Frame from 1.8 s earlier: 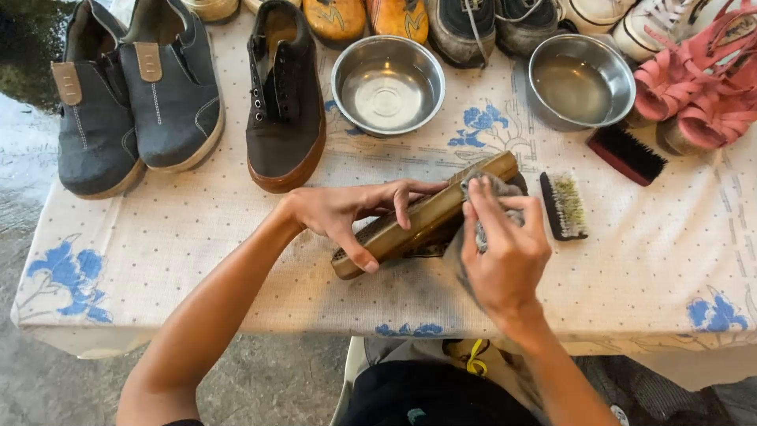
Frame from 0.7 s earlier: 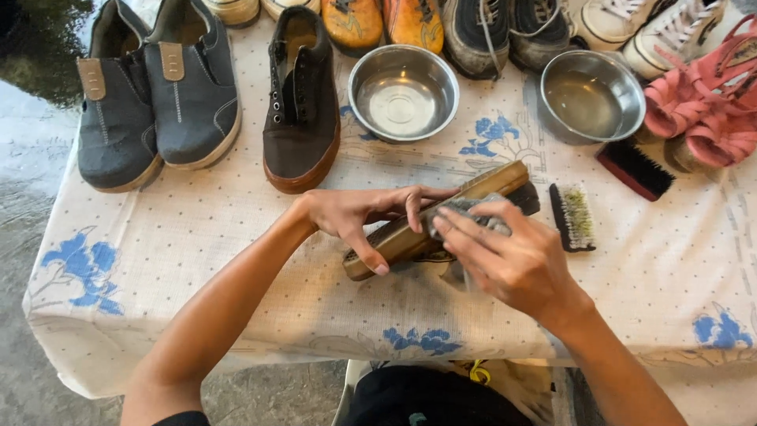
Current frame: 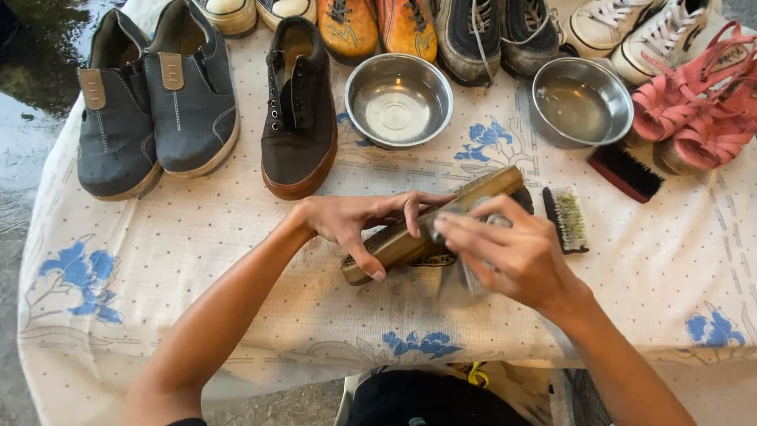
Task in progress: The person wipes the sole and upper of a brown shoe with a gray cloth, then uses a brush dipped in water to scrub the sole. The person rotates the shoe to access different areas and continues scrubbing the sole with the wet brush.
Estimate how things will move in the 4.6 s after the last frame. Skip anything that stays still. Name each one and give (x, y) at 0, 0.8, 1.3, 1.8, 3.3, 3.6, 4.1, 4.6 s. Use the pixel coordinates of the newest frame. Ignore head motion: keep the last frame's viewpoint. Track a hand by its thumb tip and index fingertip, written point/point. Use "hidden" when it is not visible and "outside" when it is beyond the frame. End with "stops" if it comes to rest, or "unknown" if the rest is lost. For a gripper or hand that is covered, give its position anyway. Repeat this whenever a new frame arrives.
dark brown sneaker with gum sole: (423, 234) (426, 231) (424, 234) (415, 237) (417, 239) (419, 239) (438, 230) (437, 234)
gray cloth: (464, 243) (472, 240) (479, 262) (449, 216) (465, 227) (470, 222) (507, 188) (490, 208)
right hand: (454, 239)/(439, 229) (455, 204)/(449, 202) (467, 258)/(462, 219) (451, 212)/(423, 195) (445, 249)/(440, 224) (446, 221)/(452, 208) (493, 173)/(502, 171) (472, 231)/(461, 207)

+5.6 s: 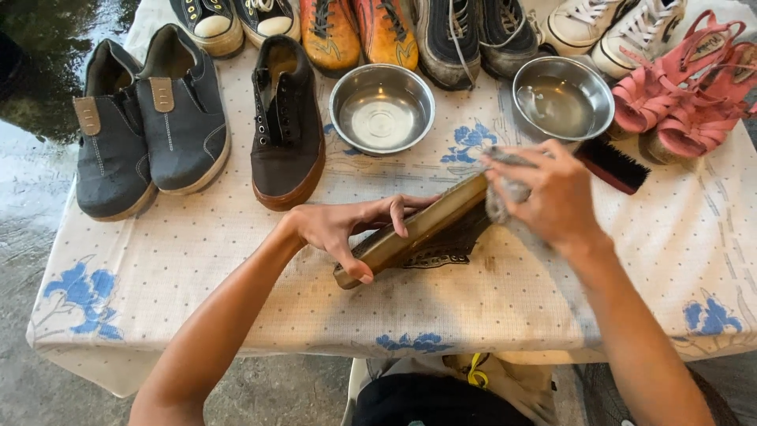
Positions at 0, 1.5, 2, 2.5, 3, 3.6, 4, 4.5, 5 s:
dark brown sneaker with gum sole: (428, 230) (444, 230) (446, 227) (404, 242) (429, 230) (442, 226) (445, 225) (441, 224) (481, 188)
gray cloth: (506, 189) (561, 176) (579, 166) (456, 211) (515, 176) (565, 170) (664, 216) outside outside
left hand: (364, 283)/(398, 237) (368, 282)/(396, 237) (372, 282)/(398, 238) (362, 281)/(393, 234) (372, 277)/(398, 231) (368, 278)/(396, 232) (387, 267)/(406, 232) (384, 263)/(433, 185) (414, 294)/(450, 160)
right hand: (491, 174)/(489, 170) (501, 165)/(496, 162) (510, 156)/(506, 149) (414, 218)/(409, 197) (478, 164)/(473, 159) (515, 164)/(510, 157) (622, 198)/(637, 180) (513, 239)/(530, 223) (524, 243)/(561, 148)

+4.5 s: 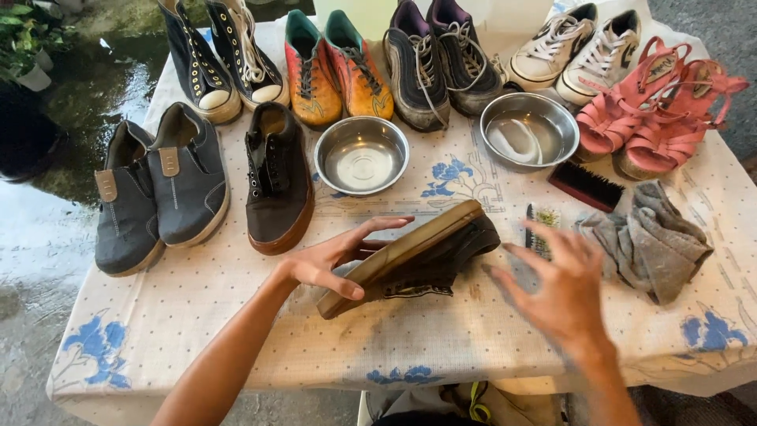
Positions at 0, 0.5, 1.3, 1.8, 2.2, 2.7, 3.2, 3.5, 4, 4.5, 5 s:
dark brown sneaker with gum sole: (414, 258) (441, 223) (449, 231) (499, 246) (454, 273) (451, 210) (468, 227) (472, 235) (469, 234) (465, 236) (461, 250)
gray cloth: (648, 240) (648, 240) (648, 240) (648, 240) (648, 240) (648, 240) (696, 267) hidden (555, 311) (572, 335) hidden
left hand: (361, 299)/(405, 222) (389, 327)/(411, 200) (468, 285)/(409, 197) (517, 352)/(486, 214) (413, 287)/(466, 183) (443, 207)/(450, 159) (458, 233)/(460, 179) (478, 252)/(471, 191) (450, 236)/(457, 189) (442, 247)/(455, 199) (450, 258)/(454, 204)
right hand: (492, 267)/(509, 250) (477, 271)/(516, 180) (459, 271)/(491, 187) (485, 289)/(552, 187) (465, 273)/(459, 210) (555, 208)/(593, 157) (715, 248)/(711, 284) (533, 262)/(518, 247) (465, 302)/(464, 309) (463, 309)/(467, 310) (528, 280)/(508, 246)

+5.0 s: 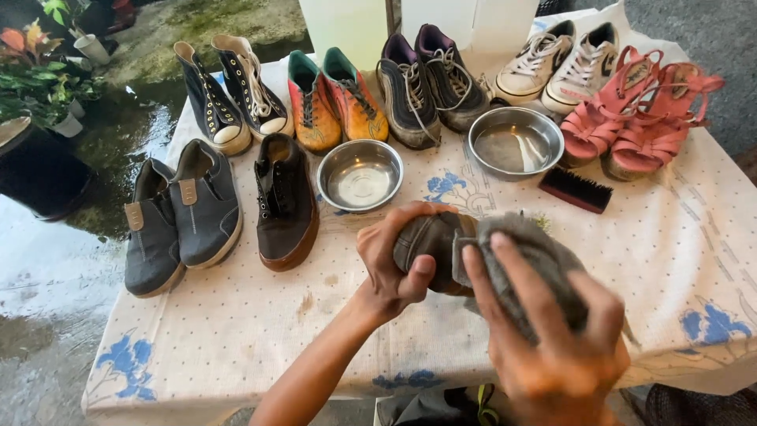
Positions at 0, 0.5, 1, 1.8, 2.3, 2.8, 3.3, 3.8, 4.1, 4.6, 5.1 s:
dark brown sneaker with gum sole: (440, 251) (463, 255) (452, 250) (437, 277) (425, 287) (420, 277) (433, 267) (436, 266) (430, 267) (414, 259) (412, 257)
gray cloth: (530, 275) (597, 305) (502, 306) (556, 310) (502, 301) (488, 304) (499, 303) (496, 304) (499, 299) (496, 287) (475, 313)
left hand: (428, 257)/(435, 211) (449, 263)/(452, 217) (434, 254)/(438, 211) (413, 293)/(437, 247) (402, 301)/(434, 261) (410, 257)/(458, 258) (432, 242)/(474, 251) (436, 243)/(479, 252) (427, 244)/(470, 253) (406, 232)/(454, 246) (405, 228)/(451, 241)
right hand: (497, 273)/(478, 244) (590, 318)/(553, 282) (477, 302)/(455, 305) (545, 320)/(539, 308) (490, 329)/(487, 307) (472, 332)/(469, 311) (486, 322)/(487, 301) (513, 310)/(476, 289) (506, 298)/(490, 283) (489, 294)/(479, 277) (465, 334)/(459, 305)

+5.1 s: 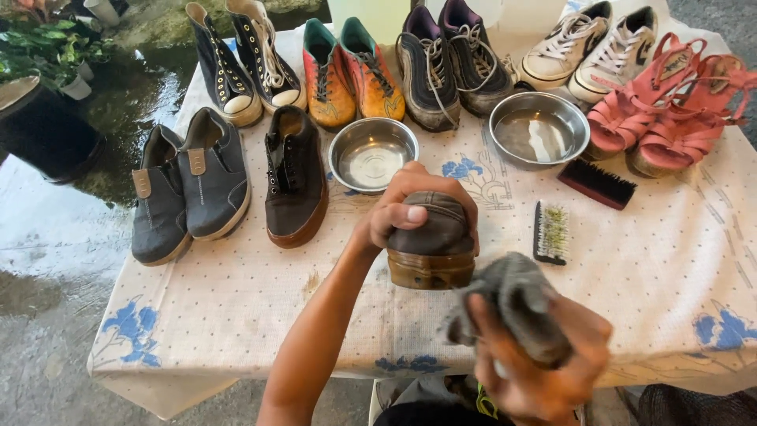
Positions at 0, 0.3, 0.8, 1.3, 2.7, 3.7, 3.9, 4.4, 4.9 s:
dark brown sneaker with gum sole: (432, 240) (431, 238) (442, 244) (441, 250) (445, 249) (467, 260) (463, 262) (448, 263) (447, 265)
gray cloth: (506, 305) (530, 262) (506, 307) (494, 310) (523, 297) (544, 300) (547, 307) (534, 308) (540, 307)
left hand: (429, 210)/(473, 227) (424, 210)/(468, 225) (436, 215)/(482, 225) (432, 223)/(478, 230) (434, 220)/(475, 221) (451, 256)/(482, 225) (439, 264)/(477, 228) (421, 272)/(451, 235) (416, 276)/(451, 238)
right hand: (481, 324)/(478, 293) (516, 268)/(514, 244) (498, 312)/(483, 291) (482, 314)/(455, 304) (496, 312)/(476, 277) (511, 302)/(526, 318) (506, 312)/(498, 322) (479, 305)/(483, 322) (481, 325)/(492, 332)

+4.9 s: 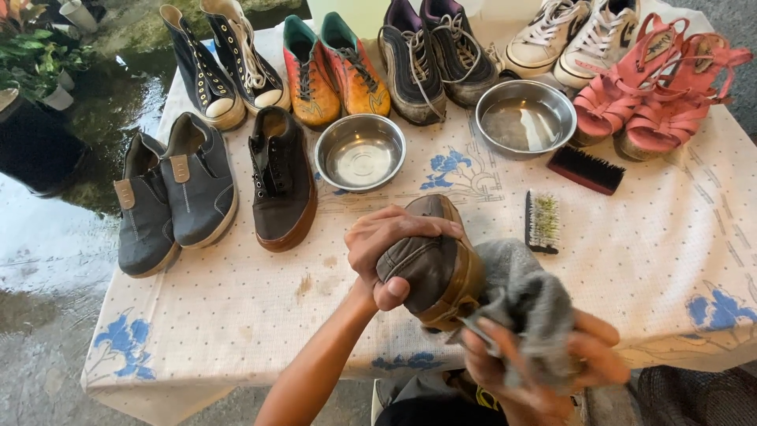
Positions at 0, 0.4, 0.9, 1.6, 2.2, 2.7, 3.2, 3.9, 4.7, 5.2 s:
dark brown sneaker with gum sole: (433, 265) (431, 261) (460, 231) (443, 210) (466, 247) (471, 228) (455, 231) (435, 241) (462, 249) (471, 252)
gray cloth: (525, 305) (624, 236) (654, 250) stops
left hand: (401, 279)/(436, 237) (402, 260)/(446, 228) (438, 209)/(476, 197) (319, 174)/(368, 147) (396, 296)/(400, 187) (431, 288)/(392, 223) (419, 271)/(386, 245) (409, 263)/(404, 267) (434, 276)/(435, 210) (437, 306)/(452, 185)
right hand: (471, 323)/(483, 329) (607, 216)/(619, 211) (480, 293)/(526, 202) (497, 238)/(527, 208) (512, 238)/(521, 225) (499, 271)/(583, 138) (487, 277)/(527, 147) (486, 262)/(502, 186) (502, 254)/(501, 235) (508, 259)/(499, 242)

